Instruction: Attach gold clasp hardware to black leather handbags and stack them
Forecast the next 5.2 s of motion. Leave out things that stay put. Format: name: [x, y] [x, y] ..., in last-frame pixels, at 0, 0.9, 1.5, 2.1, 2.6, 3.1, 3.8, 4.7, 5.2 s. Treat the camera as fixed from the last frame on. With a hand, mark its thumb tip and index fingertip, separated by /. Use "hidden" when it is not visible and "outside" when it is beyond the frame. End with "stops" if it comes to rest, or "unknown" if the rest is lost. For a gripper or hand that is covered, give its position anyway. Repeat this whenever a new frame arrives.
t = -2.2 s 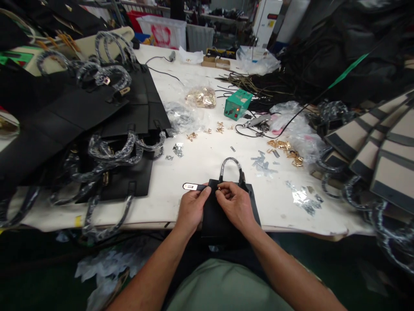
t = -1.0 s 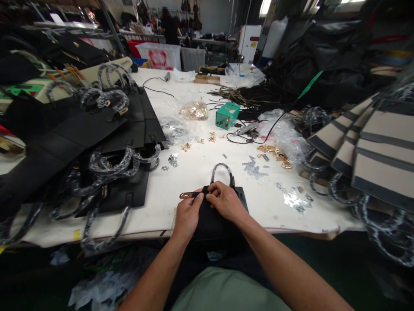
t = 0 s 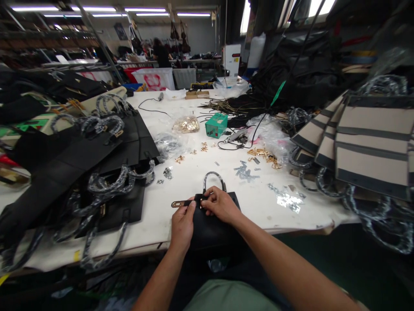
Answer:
black leather handbag: [213, 225] [217, 216] [216, 219] [214, 222] [216, 223] [215, 223] [215, 222] [215, 225] [215, 227]
gold strap clasp: [201, 204] [199, 203] [198, 206] [198, 208] [199, 208] [199, 208] [199, 209] [199, 211] [199, 213]
gold strap clasp: hidden [253, 154] [235, 178] [227, 186] [234, 205] [235, 203] [231, 196] stops
left hand: [195, 202]/[197, 199] [203, 192]/[201, 192] [203, 194]/[203, 195] [201, 197]/[202, 197] [201, 197]/[202, 197] [203, 197]/[202, 196] [203, 198]/[202, 197] [200, 201]/[201, 199] [200, 202]/[201, 200]
right hand: [204, 203]/[205, 198] [249, 159]/[251, 156] [240, 174]/[235, 175] [230, 180]/[227, 185] [234, 205]/[233, 208] [238, 205]/[240, 207] [233, 198]/[233, 198] [230, 201]/[228, 199] [227, 201]/[225, 200]

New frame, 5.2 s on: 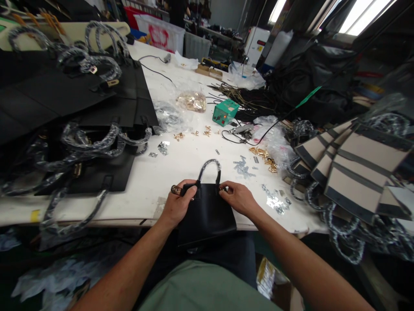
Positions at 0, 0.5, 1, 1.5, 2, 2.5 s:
black leather handbag: [206, 214] [204, 212] [201, 214] [205, 208] [210, 206] [206, 196]
gold strap clasp: [193, 198] [188, 197] [183, 196] [188, 191] [194, 182] [188, 185]
left hand: [197, 187]/[197, 185] [191, 188]/[191, 184] [188, 187]/[188, 183] [194, 185]/[196, 179] [204, 184]/[204, 185] [198, 182]/[198, 181]
right hand: [222, 192]/[220, 190] [226, 195]/[226, 187] [226, 193]/[225, 192] [227, 190]/[224, 189] [237, 162]/[235, 160] [217, 132]/[215, 128]

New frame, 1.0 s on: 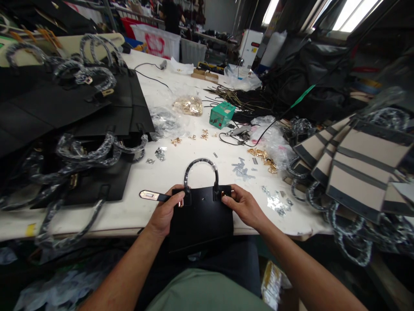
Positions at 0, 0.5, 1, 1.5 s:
black leather handbag: [199, 221] [203, 214] [208, 212] [204, 201]
gold strap clasp: [180, 203] [185, 198] [190, 188] [185, 192]
left hand: [185, 193]/[185, 189] [191, 191]/[193, 184] [201, 190]/[201, 190] [195, 188]/[195, 186]
right hand: [224, 198]/[224, 196] [225, 195]/[223, 193] [234, 165]/[233, 163] [214, 135]/[212, 131]

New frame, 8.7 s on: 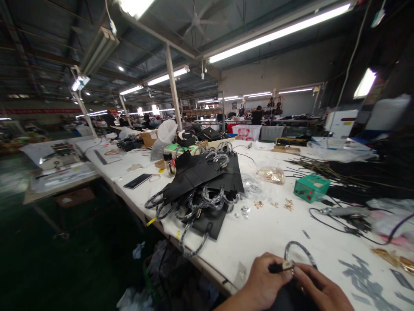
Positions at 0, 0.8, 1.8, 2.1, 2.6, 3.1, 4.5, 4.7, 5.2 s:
black leather handbag: [292, 299] outside [303, 310] [301, 308] [301, 307] [302, 305] stops
small gold turn-lock piece: [292, 270] [303, 262] hidden hidden hidden hidden [305, 275] [309, 273] [305, 273]
left hand: [293, 274]/[290, 268] [295, 267]/[283, 243] [285, 257]/[297, 273] [283, 257]/[297, 271] [283, 257]/[297, 270] [283, 256]/[297, 269] [282, 251]/[300, 268] stops
right hand: [296, 272]/[290, 266] [309, 266]/[305, 264] [324, 285]/[316, 276] [320, 286]/[311, 274] [321, 284]/[311, 260] [317, 285]/[307, 259] [311, 282]/[304, 275] stops

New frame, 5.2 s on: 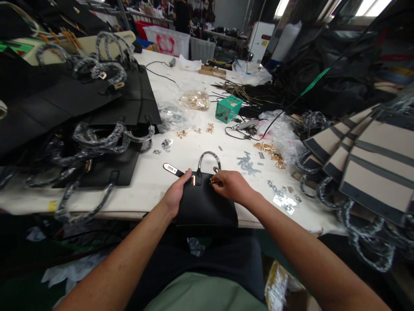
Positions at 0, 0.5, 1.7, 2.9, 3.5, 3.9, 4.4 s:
black leather handbag: [206, 203] [205, 204] [206, 207] stops
gold strap clasp: [193, 181] [192, 182] [193, 184] [195, 190] stops
left hand: [193, 174]/[206, 181] [195, 175]/[206, 182] [194, 174]/[204, 180] [196, 179]/[206, 185] [199, 182]/[202, 189] stops
right hand: [216, 185]/[212, 184] [216, 186]/[212, 186] [213, 187]/[212, 186] [210, 190]/[209, 190] stops

